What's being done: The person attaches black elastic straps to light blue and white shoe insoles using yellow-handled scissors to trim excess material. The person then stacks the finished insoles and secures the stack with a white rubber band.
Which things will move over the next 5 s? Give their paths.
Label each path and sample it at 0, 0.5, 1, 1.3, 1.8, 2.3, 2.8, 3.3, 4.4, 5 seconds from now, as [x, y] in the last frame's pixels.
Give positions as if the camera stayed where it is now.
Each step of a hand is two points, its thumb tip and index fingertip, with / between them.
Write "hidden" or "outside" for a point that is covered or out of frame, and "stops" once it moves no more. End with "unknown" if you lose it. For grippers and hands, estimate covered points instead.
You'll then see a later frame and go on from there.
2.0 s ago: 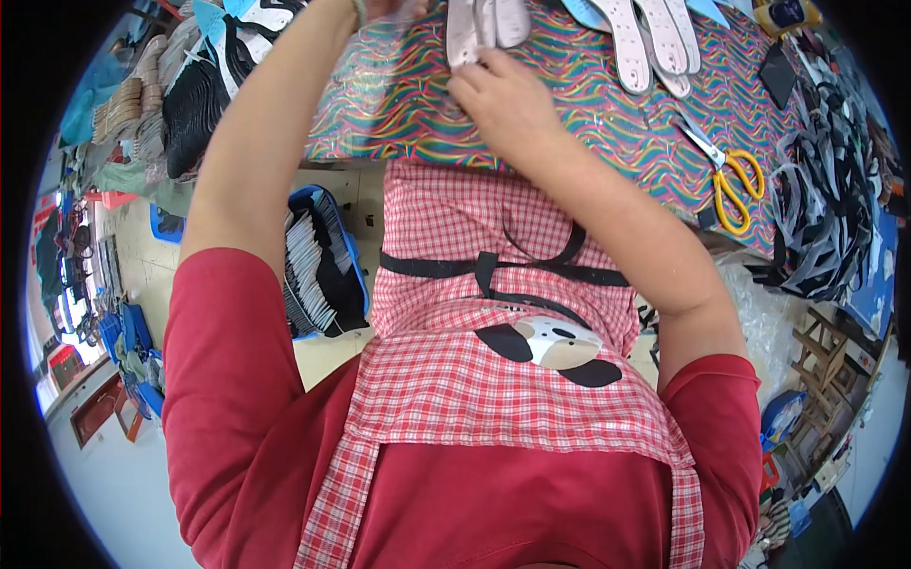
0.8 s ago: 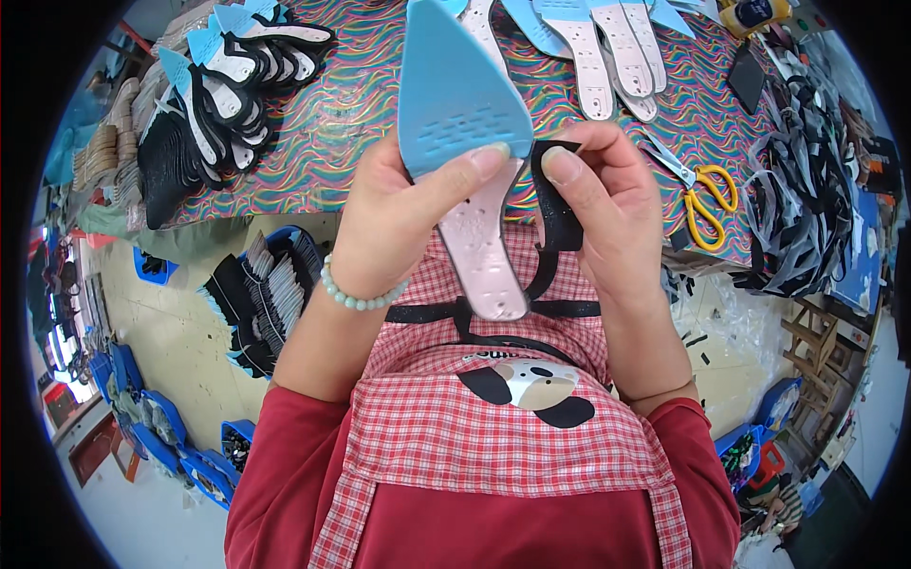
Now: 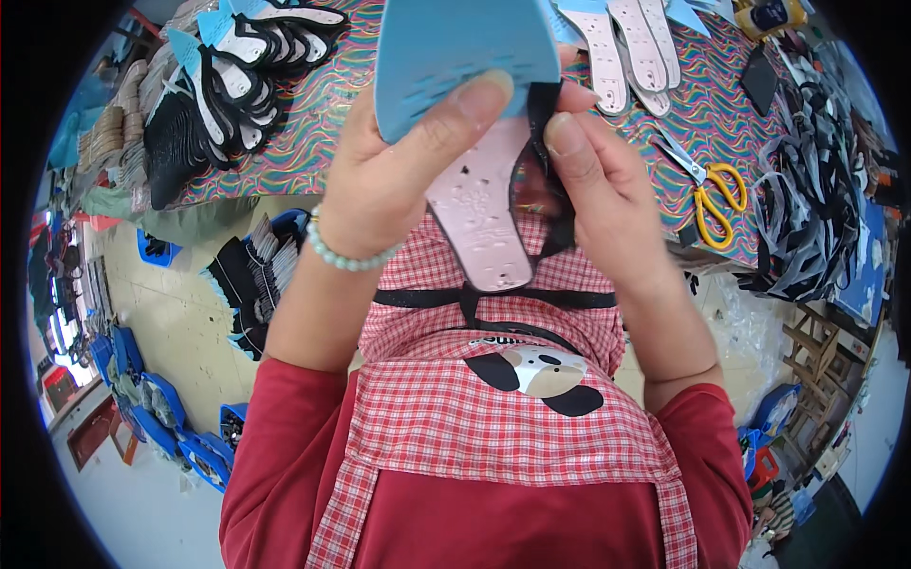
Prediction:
light blue and white insole: [473, 135] [478, 136] [501, 91] [517, 106] [406, 79] [388, 90] [525, 166] [486, 158] [444, 158] [419, 151]
black elastic strap: [555, 192] [523, 191] [535, 191] [530, 188] [524, 147] [541, 144] [556, 157] [491, 60] [444, 121] [487, 169]
left hand: [483, 71]/[537, 49] [497, 84]/[529, 57] [532, 114]/[515, 83] [525, 127]/[530, 107] [446, 65]/[491, 103] [384, 51]/[451, 51] [526, 194]/[537, 158] [529, 128]/[539, 70] [537, 168]/[555, 152] [459, 153]/[470, 135]
right hand: [543, 129]/[512, 125] [521, 219]/[515, 210] [526, 166]/[538, 156] [547, 120]/[529, 128] [561, 157]/[554, 104] [504, 175]/[505, 155] [573, 180]/[569, 116] [528, 159]/[543, 143] [557, 174]/[544, 175] [722, 213]/[731, 176]

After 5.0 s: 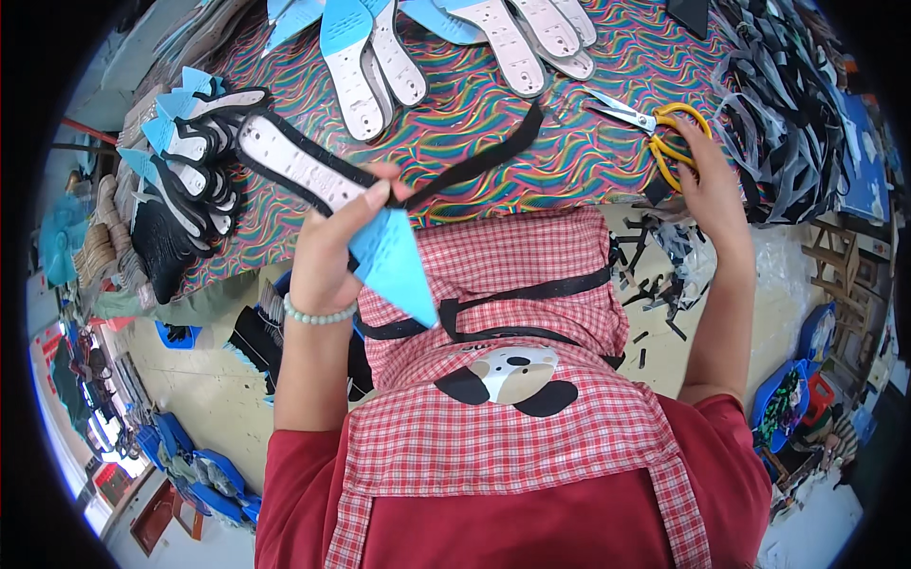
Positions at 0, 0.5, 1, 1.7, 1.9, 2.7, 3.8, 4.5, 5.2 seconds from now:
light blue and white insole: [346, 202] [351, 169] [340, 181] [399, 159] [392, 196] [347, 269] hidden hidden [180, 122]
yellow-handled scissors: [655, 128] [651, 176] [512, 216] [641, 109] stops
black elastic strap: [413, 196] [391, 148] [340, 134] [432, 100] [417, 137] [428, 273] hidden hidden hidden
long black elastic strap: [491, 300] [491, 300] [491, 300] [491, 300] [491, 300] [491, 300] [491, 300] [264, 378] [361, 251]
left hand: [380, 192]/[388, 169] [359, 136]/[390, 121] [353, 136]/[391, 128] [403, 158]/[430, 110] [195, 176]/[350, 49] [265, 123]/[440, 90] [351, 281]/[350, 283] [164, 389]/[160, 373] [360, 225]/[372, 211]
right hand: [687, 157]/[683, 114] [656, 197]/[655, 136] [492, 256]/[497, 161] [479, 189]/[495, 196] [480, 209]/[501, 203] [425, 317]/[447, 356] [424, 277]/[422, 269] [379, 330]/[357, 298] [374, 199]/[354, 170]

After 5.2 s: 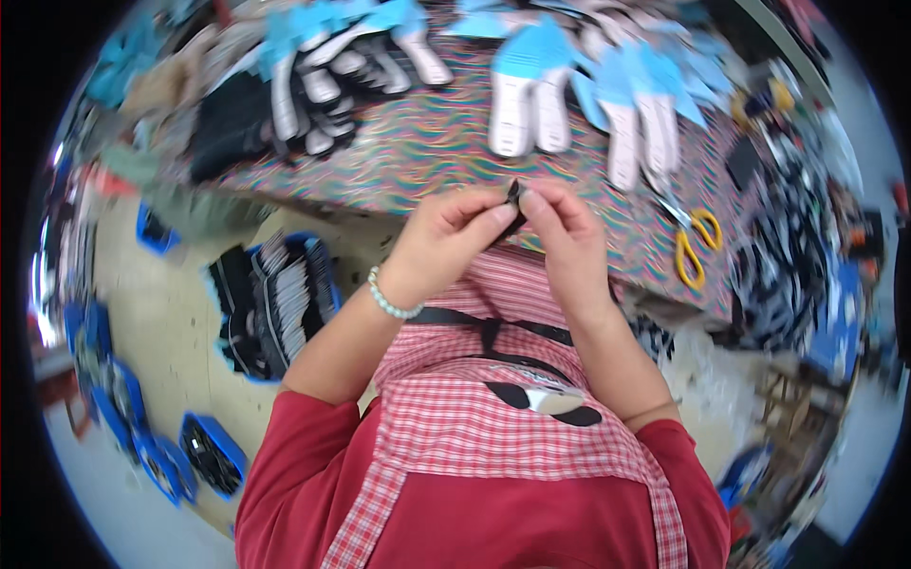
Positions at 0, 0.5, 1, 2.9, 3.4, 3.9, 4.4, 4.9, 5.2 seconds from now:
light blue and white insole: [514, 85] [514, 85] [514, 85] [487, 89] [439, 144] [517, 190] [539, 208] [545, 183] [557, 184]
yellow-handled scissors: [686, 228] [675, 242] [626, 365] [705, 261] stops
long black elastic strap: [501, 235] [577, 274] [633, 283] [523, 272] [543, 260] [581, 233] [589, 231] [623, 196] [609, 210]
left hand: [505, 216]/[513, 212] [576, 217]/[580, 218] [636, 258]/[636, 260] [492, 75]/[487, 89] [441, 156]/[429, 117] [525, 163]/[532, 153] [554, 182]/[554, 167] [556, 145]/[577, 125] [580, 152]/[590, 126]
right hand: [524, 204]/[514, 175] [678, 273]/[691, 237] [620, 360]/[634, 328] [533, 135]/[527, 127] [663, 265]/[646, 257] [570, 179]/[565, 172] [576, 198]/[578, 189] [581, 228]/[582, 192] [563, 252]/[559, 243]

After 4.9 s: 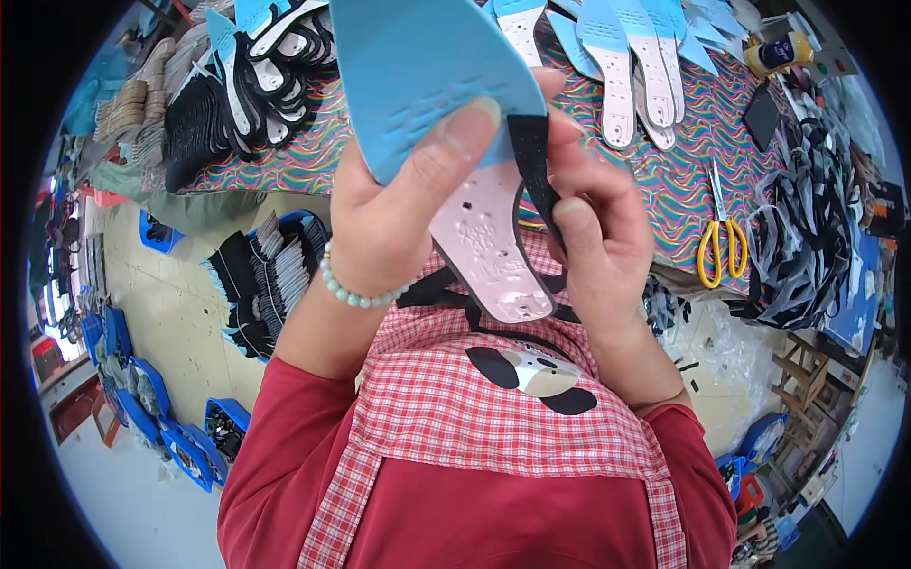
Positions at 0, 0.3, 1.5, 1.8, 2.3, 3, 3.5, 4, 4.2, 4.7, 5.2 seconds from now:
light blue and white insole: [463, 164] [483, 161] [461, 103] [388, 104] [521, 146] [490, 213] [481, 195] [438, 167] [438, 177] [393, 164] [125, 200]
yellow-handled scissors: [720, 228] [720, 228] [720, 228] [720, 228] [720, 228] [720, 228] [720, 228] [720, 228] [720, 228] [714, 228] [596, 274]
long black elastic strap: [541, 192] [538, 200] [519, 216] [515, 170] [550, 164] [492, 125] [507, 180] [449, 136] [455, 157] [545, 202] [360, 227]
left hand: [466, 109]/[519, 73] [506, 112]/[537, 71] [500, 97]/[527, 127] [393, 66]/[437, 68] [504, 176]/[510, 141] [521, 179]/[534, 132] [457, 104]/[527, 126] [515, 171]/[527, 158] [517, 193]/[530, 169] [421, 144]/[440, 133] [118, 194]/[120, 178]
right hand: [543, 207]/[543, 159] [526, 237]/[521, 225] [546, 190]/[542, 138] [514, 206]/[530, 151] [578, 189]/[594, 153] [541, 204]/[553, 188] [521, 229]/[540, 212] [533, 217]/[529, 205] [524, 223]/[523, 204] [709, 255]/[726, 237] [558, 318]/[580, 227]

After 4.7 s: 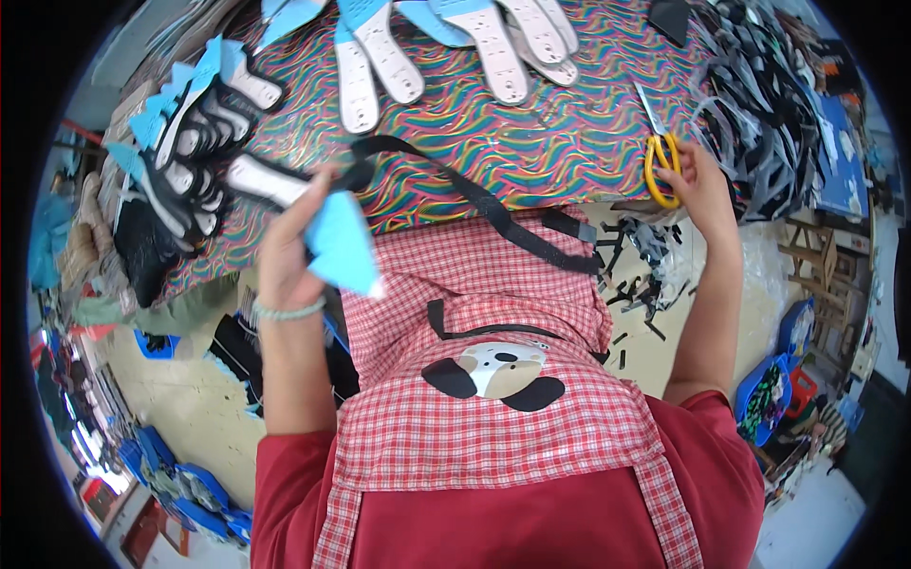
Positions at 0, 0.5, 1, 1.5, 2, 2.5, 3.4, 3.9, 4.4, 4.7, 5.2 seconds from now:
light blue and white insole: [310, 211] [109, 327] [390, 191] [401, 166] [420, 175] [451, 205] [164, 128] stops
light blue and white insole: [354, 68] [354, 68] [354, 68] [354, 68] [354, 68] [354, 68] [354, 75] [309, 53] [296, 114] [321, 174] [352, 218]
yellow-handled scissors: [659, 145] [526, 243] [483, 239] [625, 110] stops
long black elastic strap: [463, 188] [307, 278] [423, 171] [523, 259] [523, 259] [523, 259] [424, 213] [379, 248] [376, 203] [456, 243] [445, 232]
left hand: [316, 186]/[334, 166] [97, 330]/[93, 316] [354, 160]/[387, 146] [431, 149]/[453, 158] [452, 210]/[449, 188] [407, 135]/[442, 94] [407, 52]/[334, 22] [341, 33]/[352, 13] [319, 176]/[318, 131] [356, 161]/[335, 135] [376, 175]/[382, 158]
right hand: [665, 175]/[676, 150] [506, 302]/[498, 201] [470, 292]/[466, 194] [558, 169]/[551, 157] [422, 153]/[419, 159] [439, 179]/[424, 185] [497, 166]/[502, 156] [348, 175]/[331, 163] [558, 116]/[516, 68] [437, 187]/[431, 177] [420, 154]/[425, 142]

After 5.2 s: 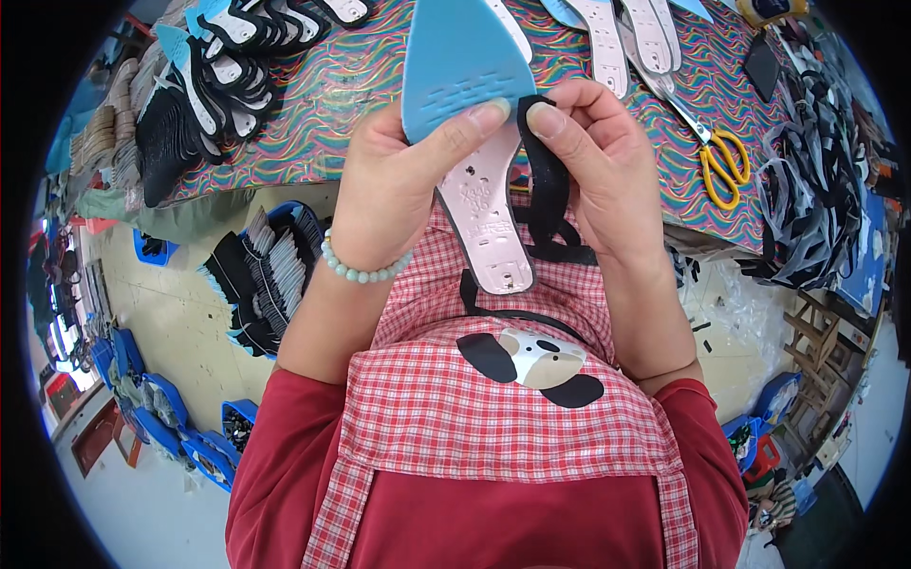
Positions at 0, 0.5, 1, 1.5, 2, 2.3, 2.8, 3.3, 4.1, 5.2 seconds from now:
light blue and white insole: [473, 145] [464, 132] [480, 120] [501, 91] [487, 86] [427, 64] [347, 88] [484, 158] [461, 152] [397, 144]
long black elastic strap: [548, 199] [534, 152] [523, 175] [540, 202] [547, 199] [530, 181] [509, 172] [530, 139] [451, 46] [452, 116]
left hand: [486, 114]/[493, 99] [472, 63]/[528, 38] [504, 50]/[537, 29] [538, 96]/[533, 76] [504, 83]/[549, 90] [461, 40]/[502, 54] [320, 40]/[360, 34] [484, 170]/[479, 146] [488, 87]/[517, 73] [483, 121]/[496, 97]
right hand: [541, 110]/[543, 101] [546, 116]/[505, 114] [525, 186]/[512, 182] [538, 146]/[556, 143] [533, 84]/[520, 62] [547, 143]/[542, 75] [471, 201]/[485, 145] [554, 172]/[546, 139] [501, 147]/[520, 125] [533, 194]/[514, 178]

